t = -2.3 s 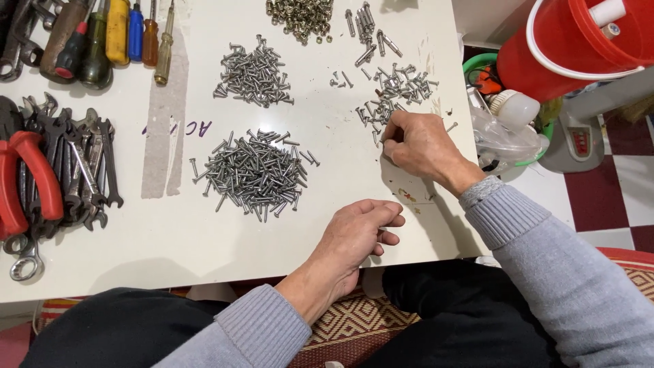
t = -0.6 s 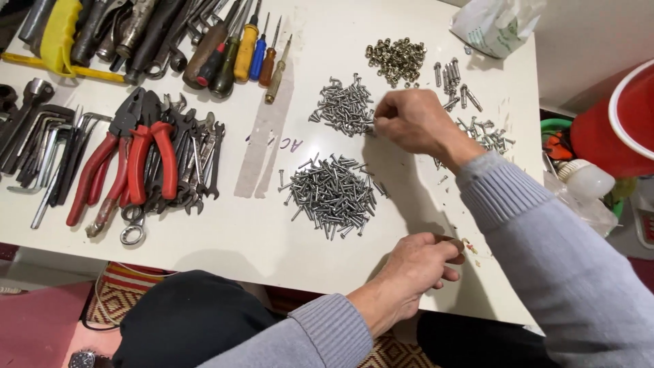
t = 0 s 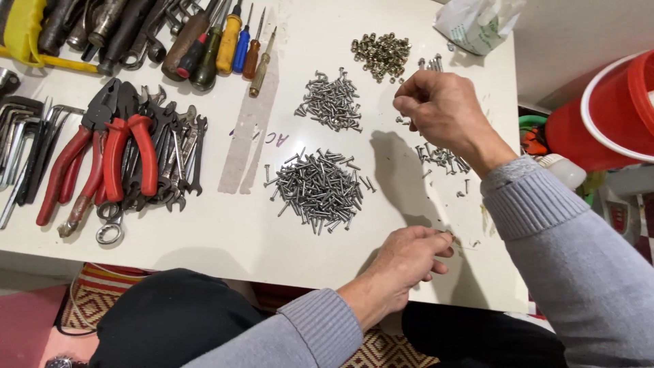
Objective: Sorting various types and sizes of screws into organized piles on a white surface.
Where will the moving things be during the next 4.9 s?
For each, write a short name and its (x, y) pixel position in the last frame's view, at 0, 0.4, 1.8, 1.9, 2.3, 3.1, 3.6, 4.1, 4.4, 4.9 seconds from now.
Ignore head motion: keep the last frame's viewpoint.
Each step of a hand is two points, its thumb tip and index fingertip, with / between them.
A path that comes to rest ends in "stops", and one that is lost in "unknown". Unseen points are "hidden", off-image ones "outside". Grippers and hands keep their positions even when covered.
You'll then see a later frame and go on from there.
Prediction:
right hand: (398, 104)/(397, 106) (364, 103)/(360, 98) (429, 157)/(426, 153) (431, 158)/(427, 153) (418, 160)/(417, 160) (434, 150)/(433, 153) (430, 161)/(428, 150) (429, 155)/(420, 149) (433, 149)/(430, 138) (422, 157)/(416, 148)

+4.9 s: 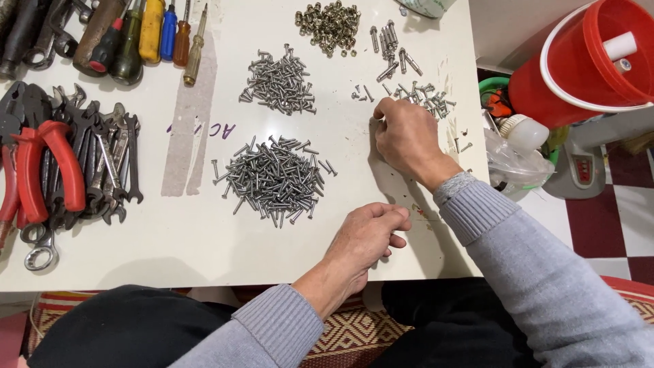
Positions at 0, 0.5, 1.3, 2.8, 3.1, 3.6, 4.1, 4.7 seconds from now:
small bunch of long silver screws: hidden hidden (373, 202) (377, 215) (378, 216) stops
left hand: (401, 218)/(403, 219) (356, 166)/(370, 179) (364, 168)/(385, 185) (387, 190)/(392, 193) (387, 188)/(393, 193) (389, 191)/(395, 195) (391, 193)/(395, 195) (393, 195)/(397, 197)
right hand: (384, 127)/(377, 118) (397, 164)/(391, 141) (432, 162)/(432, 163) (432, 146)/(428, 135) (430, 143)/(424, 134) (424, 142)/(418, 133) (422, 141)/(418, 138) (414, 130)/(410, 129)

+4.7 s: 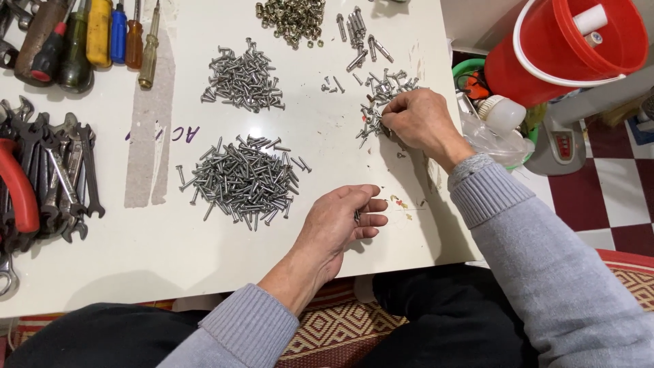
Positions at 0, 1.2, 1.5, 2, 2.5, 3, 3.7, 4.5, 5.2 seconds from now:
small bunch of long silver screws: (357, 217) (357, 217) (356, 215) (349, 210) (339, 188) (339, 185) hidden hidden hidden
left hand: (365, 192)/(373, 193) (366, 193)/(373, 193) (363, 189)/(372, 191) (352, 179)/(365, 187) (298, 154)/(349, 164) (306, 152)/(350, 162) (222, 109)/(231, 94) (246, 141)/(261, 132) (249, 125)/(260, 108)
right hand: (386, 122)/(382, 121) (382, 123)/(382, 122) (378, 128)/(382, 126) (385, 132)/(388, 132) (355, 176)/(351, 181) (352, 160)/(360, 167) (376, 143)/(373, 151) (373, 146)/(371, 155) (383, 143)/(378, 131)

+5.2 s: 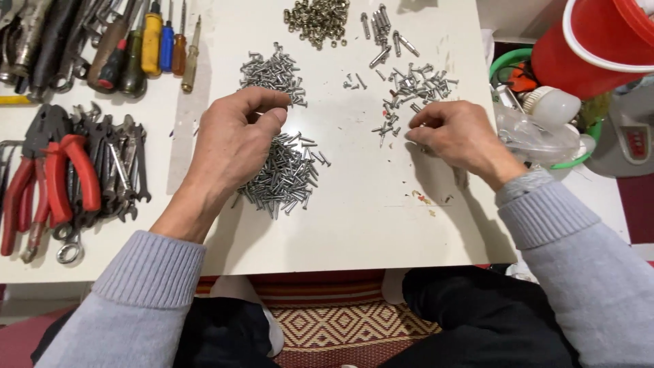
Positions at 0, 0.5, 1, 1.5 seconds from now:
short silver screw: hidden (376, 126) (358, 128) (358, 128)
left hand: (278, 118)/(289, 103) (325, 137)/(330, 130) (337, 143)/(337, 141) (337, 138)/(345, 137)
right hand: (414, 137)/(409, 126) (396, 139)/(380, 126) (397, 136)/(387, 136) (416, 124)/(406, 113)

